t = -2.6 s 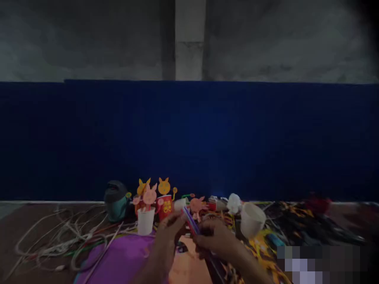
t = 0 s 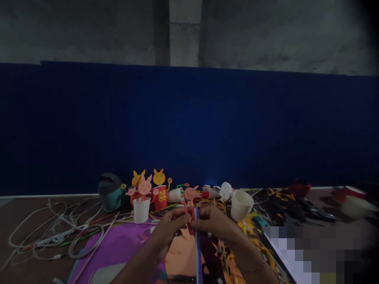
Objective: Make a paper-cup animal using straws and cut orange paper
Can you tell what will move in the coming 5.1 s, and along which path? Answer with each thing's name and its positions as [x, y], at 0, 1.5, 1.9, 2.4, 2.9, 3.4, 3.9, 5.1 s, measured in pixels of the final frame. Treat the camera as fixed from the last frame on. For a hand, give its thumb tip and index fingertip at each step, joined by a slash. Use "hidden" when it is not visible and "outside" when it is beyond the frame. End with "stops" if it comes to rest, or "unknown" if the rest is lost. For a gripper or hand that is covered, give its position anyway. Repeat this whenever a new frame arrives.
bundle of red, purple and blue straws: [197, 233] [190, 230] [190, 230] [189, 231] [185, 240] [186, 233] [190, 232] [207, 220]
white paper cup: [107, 275] [107, 275] [107, 275] [107, 275] [107, 275] [107, 275] [107, 275] [120, 274]
left hand: [193, 214]/[196, 214] [195, 220]/[195, 217] [195, 219]/[197, 222] [199, 231]/[202, 228] [198, 243]/[201, 240] [195, 228]/[204, 230] [204, 235]/[207, 242] [106, 282]/[116, 277]
right hand: [188, 225]/[190, 232] [196, 217]/[199, 210] [191, 215]/[191, 209] [188, 218]/[187, 218] [183, 234]/[182, 227] [186, 214]/[182, 212] [181, 227]/[176, 222] [208, 192]/[200, 197]

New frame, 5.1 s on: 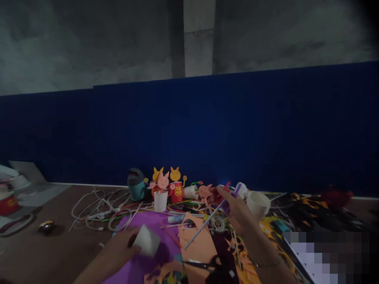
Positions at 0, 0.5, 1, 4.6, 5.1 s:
bundle of red, purple and blue straws: [217, 210] [216, 213] [222, 203] [196, 225] [196, 225]
white paper cup: [146, 241] [199, 214] [179, 208] [175, 207] [176, 206]
black scissors: [205, 266] [205, 266] [205, 266] [194, 246] [190, 242]
left hand: [136, 248]/[142, 247] [197, 224]/[188, 200] [192, 219]/[187, 214] [179, 206]/[180, 206] [178, 206]/[180, 205]
right hand: [218, 185]/[210, 190] [203, 224]/[199, 203] [217, 198]/[215, 193] [185, 231]/[187, 229] [180, 225]/[184, 228]

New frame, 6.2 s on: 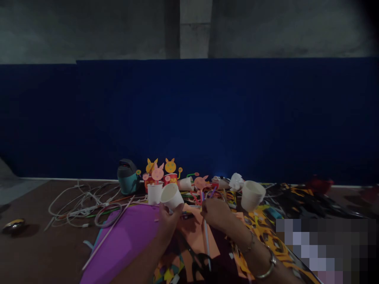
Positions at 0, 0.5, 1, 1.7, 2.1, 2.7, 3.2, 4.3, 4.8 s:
white paper cup: [172, 198] [168, 198] [182, 205] [185, 208] [185, 208] [185, 209] [185, 210] [171, 197] [156, 193]
wooden pencil: [230, 219] [230, 219] [226, 197] [198, 197] [204, 196] [205, 204] [205, 206] [188, 207] [215, 197]
left hand: [181, 203]/[172, 196] [179, 201]/[169, 193] [189, 211]/[180, 201] [190, 215]/[184, 199] [189, 215]/[183, 199] [188, 215]/[183, 201] [188, 216]/[182, 202] [175, 200]/[173, 197] [155, 191]/[161, 187]
right hand: [204, 212]/[204, 212] [227, 203]/[226, 207] [232, 206]/[235, 207] [196, 202]/[188, 201] [196, 204]/[189, 206] [196, 208]/[189, 209] [194, 210]/[189, 212] [192, 213]/[189, 218] [237, 207]/[243, 217]

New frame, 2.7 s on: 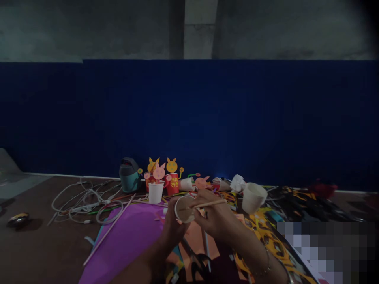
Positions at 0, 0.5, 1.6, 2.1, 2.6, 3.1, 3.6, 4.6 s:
bundle of red, purple and blue straws: [207, 241] [207, 241] [207, 241] [207, 241] [207, 241] [207, 241] [205, 209] [229, 173]
white paper cup: [185, 209] [185, 210] [172, 197] [157, 192] [169, 193] [181, 198] [185, 200] [190, 206]
wooden pencil: [207, 204] [206, 206] [189, 206] [217, 198] hidden hidden hidden hidden
left hand: [188, 215]/[184, 200] [188, 216]/[183, 202] [176, 199]/[174, 197] [156, 189]/[162, 186] [162, 192]/[176, 200] [176, 197]/[188, 206] [189, 207]/[181, 196] [192, 214]/[188, 198]
right hand: [197, 208]/[190, 208] [195, 210]/[190, 211] [193, 212]/[189, 217] [238, 209]/[244, 218] [204, 196]/[209, 198] [192, 210]/[192, 208] [205, 216]/[205, 217] [211, 184]/[211, 187]

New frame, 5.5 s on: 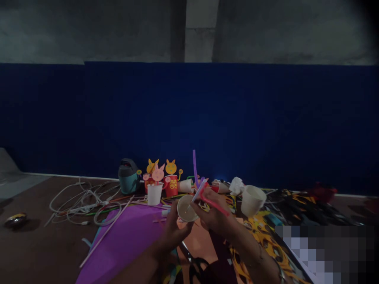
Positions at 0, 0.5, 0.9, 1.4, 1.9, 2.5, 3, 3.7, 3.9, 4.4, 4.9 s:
bundle of red, purple and blue straws: [199, 192] [200, 189] [198, 189] [205, 195] [203, 190] [205, 200] [207, 205] [204, 214] [203, 217] [206, 210] [204, 201]

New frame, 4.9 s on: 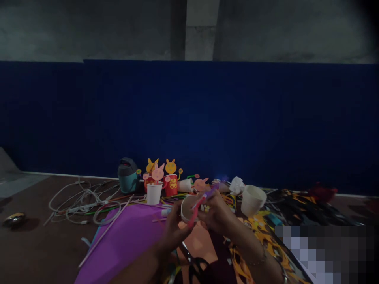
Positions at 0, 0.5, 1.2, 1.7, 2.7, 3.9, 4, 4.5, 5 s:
bundle of red, purple and blue straws: [204, 201] [202, 193] [206, 182] [195, 190] [204, 197] [203, 216] [202, 216] [200, 215] [195, 209]
white paper cup: [189, 210] [192, 212] [203, 197] [193, 205] [200, 214] [206, 221] [205, 220] [205, 218] [197, 210]
left hand: [195, 220]/[191, 203] [198, 222]/[192, 204] [201, 216]/[199, 216] [197, 213]/[193, 198] [203, 226]/[199, 203] [208, 237]/[207, 208] [208, 236]/[205, 206] [207, 232]/[204, 205] [196, 221]/[196, 201]

